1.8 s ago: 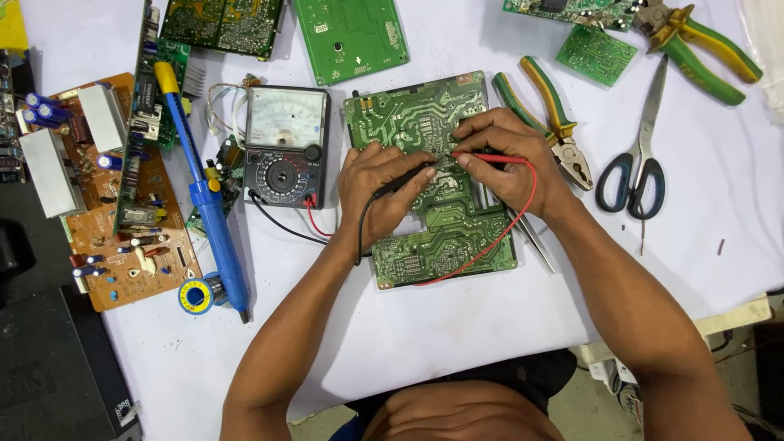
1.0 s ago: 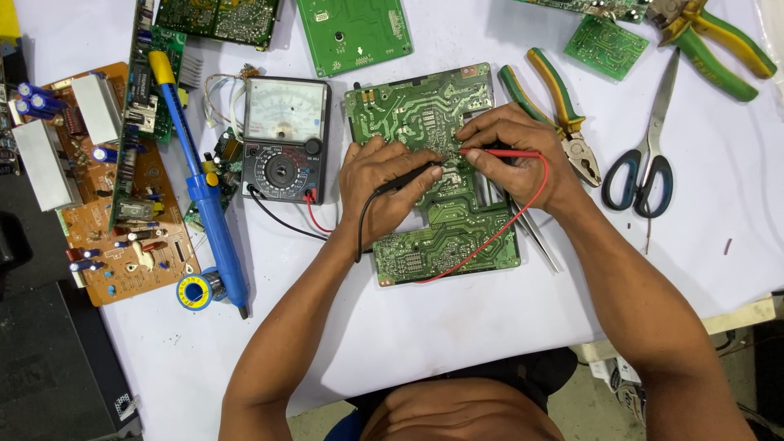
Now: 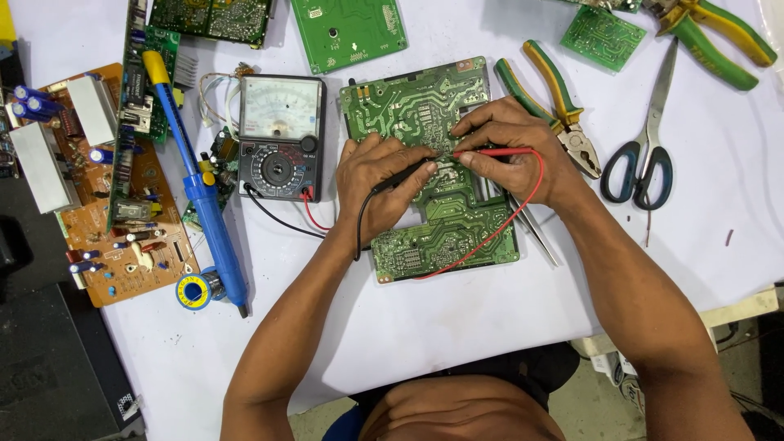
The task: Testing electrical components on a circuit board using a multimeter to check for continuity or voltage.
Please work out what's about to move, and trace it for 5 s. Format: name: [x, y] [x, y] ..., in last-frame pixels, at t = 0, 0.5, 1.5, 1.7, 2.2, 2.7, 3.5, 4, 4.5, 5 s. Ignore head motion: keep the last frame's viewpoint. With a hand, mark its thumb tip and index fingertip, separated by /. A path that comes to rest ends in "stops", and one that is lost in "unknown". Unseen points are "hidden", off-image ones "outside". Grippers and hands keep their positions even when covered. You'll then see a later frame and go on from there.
red multimeter probe: [495, 152] [486, 154] [477, 152] [479, 161] [477, 160] [479, 158] stops
left hand: [435, 163]/[434, 152] [424, 156]/[422, 149] [415, 152]/[416, 143] [422, 160]/[419, 152] [423, 161]/[420, 155] [424, 160]/[421, 152] [419, 156]/[416, 151] stops
right hand: [459, 157]/[457, 150] [452, 157]/[449, 146] [447, 150]/[444, 138] [446, 159]/[445, 150] [446, 159]/[443, 150] [447, 156]/[444, 147] stops

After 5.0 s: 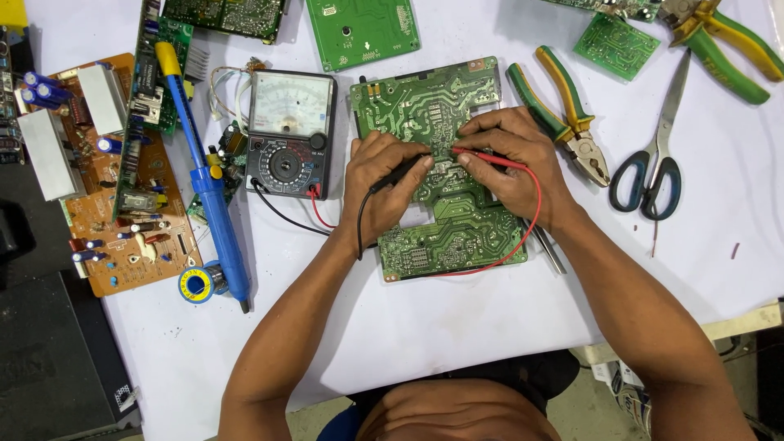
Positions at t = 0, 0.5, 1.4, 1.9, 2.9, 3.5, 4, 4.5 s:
red multimeter probe: [490, 158] [491, 159] [492, 161] [490, 165] [487, 170] [478, 173] [479, 173] [501, 168]
black multimeter probe: [397, 174] [399, 178] [402, 176] [388, 170] [393, 183] [382, 180] [385, 179] [393, 185]
left hand: [430, 156]/[429, 151] [436, 163]/[434, 155] [438, 162]/[436, 152] [427, 159]/[426, 152] [432, 168]/[429, 161] [422, 175]/[420, 172] [425, 175]/[424, 166] [428, 180]/[431, 173]
right hand: [458, 155]/[456, 144] [460, 157]/[457, 146] [459, 156]/[456, 147] [457, 159]/[455, 149] [453, 167]/[455, 162] [448, 171]/[445, 162] [448, 172]/[446, 164] [470, 173]/[468, 168]

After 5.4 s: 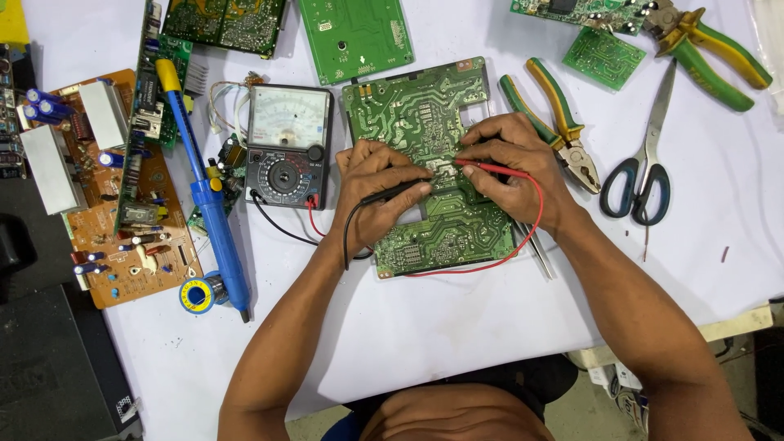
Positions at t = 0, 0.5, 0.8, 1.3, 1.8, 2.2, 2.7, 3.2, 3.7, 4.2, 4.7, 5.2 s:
red multimeter probe: [491, 168] [485, 166] [492, 171] [488, 179] [500, 245] [495, 264] [493, 269] stops
black multimeter probe: [392, 191] [394, 184] [391, 191] [396, 197] [406, 277] [402, 275] stops
left hand: [429, 187]/[431, 176] [427, 170]/[428, 156] [429, 184]/[427, 174] [433, 192]/[435, 182] [445, 272]/[443, 258] [438, 264]/[441, 250] [435, 265]/[437, 255] stops
right hand: [464, 167]/[460, 158] [458, 160]/[454, 146] [462, 172]/[458, 163] [456, 180]/[449, 171] [469, 241]/[468, 229] [463, 259]/[460, 250] stops

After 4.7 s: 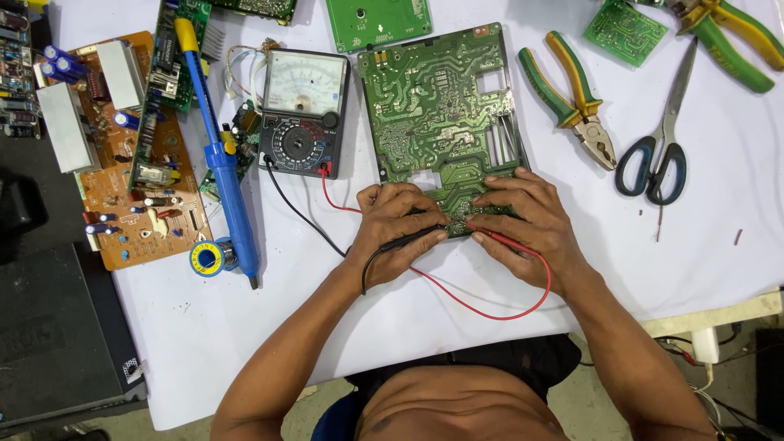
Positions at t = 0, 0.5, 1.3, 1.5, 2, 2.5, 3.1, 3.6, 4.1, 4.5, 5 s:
red multimeter probe: [505, 240] [506, 240] [503, 230] [506, 218] [449, 160] [446, 157] [438, 148] [441, 155] [435, 144] [433, 143] [429, 137]
black multimeter probe: [409, 238] [409, 238] [414, 232] [391, 208] [369, 186] [363, 182] [356, 181] [357, 183] [358, 178] [353, 178] [349, 174]
left hand: [448, 234]/[450, 222] [448, 234]/[450, 222] [449, 219]/[450, 208] [425, 195]/[422, 181] [395, 165]/[391, 156] [389, 157]/[385, 146] [383, 154]/[380, 145] [386, 156]/[383, 147] [386, 154]/[384, 144] [383, 155]/[381, 145] [377, 149]/[375, 141]
right hand: [473, 233]/[469, 224] [473, 231]/[470, 223] [476, 222]/[472, 212] [475, 214]/[471, 203] [419, 159]/[417, 152] [417, 156]/[413, 148] [412, 147]/[408, 138] [410, 154]/[408, 146] [412, 141]/[408, 133] [407, 143]/[402, 135] [404, 140]/[400, 130]

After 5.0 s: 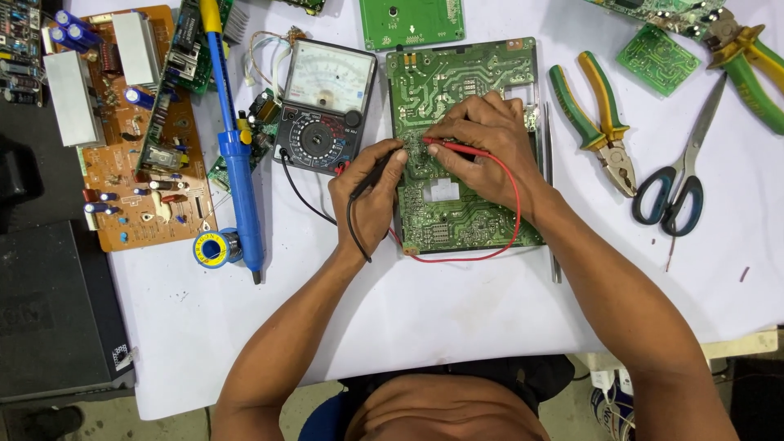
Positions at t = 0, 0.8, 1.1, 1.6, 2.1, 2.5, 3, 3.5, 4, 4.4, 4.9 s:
red multimeter probe: [457, 147] [455, 144] [453, 145] [453, 155] [452, 156] [455, 161] [458, 158] [466, 164] stops
left hand: [402, 154]/[401, 145] [405, 156]/[405, 147] [399, 154]/[402, 147] [396, 158]/[396, 152] [396, 160]/[397, 154] [404, 161]/[401, 154] [406, 163]/[404, 155] [407, 169]/[406, 161] stops
right hand: [431, 147]/[427, 137] [428, 146]/[425, 134] [427, 146]/[424, 134] [423, 159]/[421, 149] [423, 157]/[422, 147] [424, 164]/[424, 155] [429, 162]/[429, 153] [437, 172]/[433, 162] [434, 167]/[430, 158] stops

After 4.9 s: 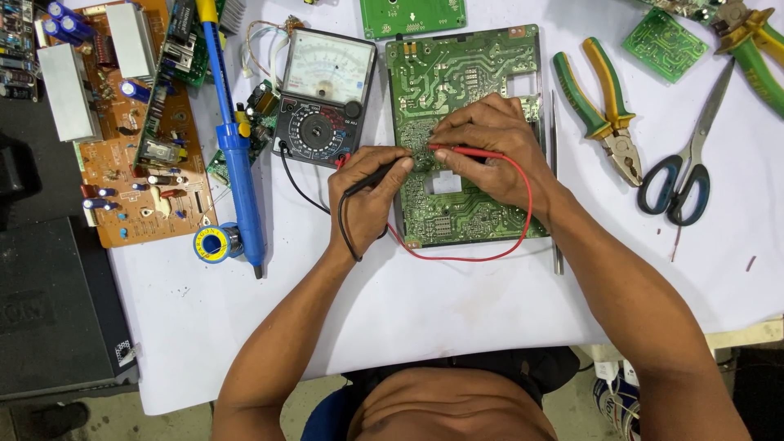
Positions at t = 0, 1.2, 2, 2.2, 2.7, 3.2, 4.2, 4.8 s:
red multimeter probe: [468, 151] [469, 145] [465, 142] [467, 134] [468, 140] [467, 134] stops
black multimeter probe: [372, 178] [374, 173] [376, 168] [375, 169] [383, 168] stops
left hand: [409, 160]/[409, 152] [412, 155]/[408, 143] [411, 150]/[407, 136] [411, 149]/[407, 137] [411, 144]/[407, 131] [410, 145]/[410, 131] [416, 146]/[416, 136] [418, 147]/[414, 132]
right hand: [436, 153]/[432, 144] [440, 148]/[436, 135] [435, 145]/[431, 133] [440, 136]/[436, 125] [442, 145]/[438, 132] [438, 136]/[433, 123] [440, 136]/[435, 123] [435, 139]/[431, 128]

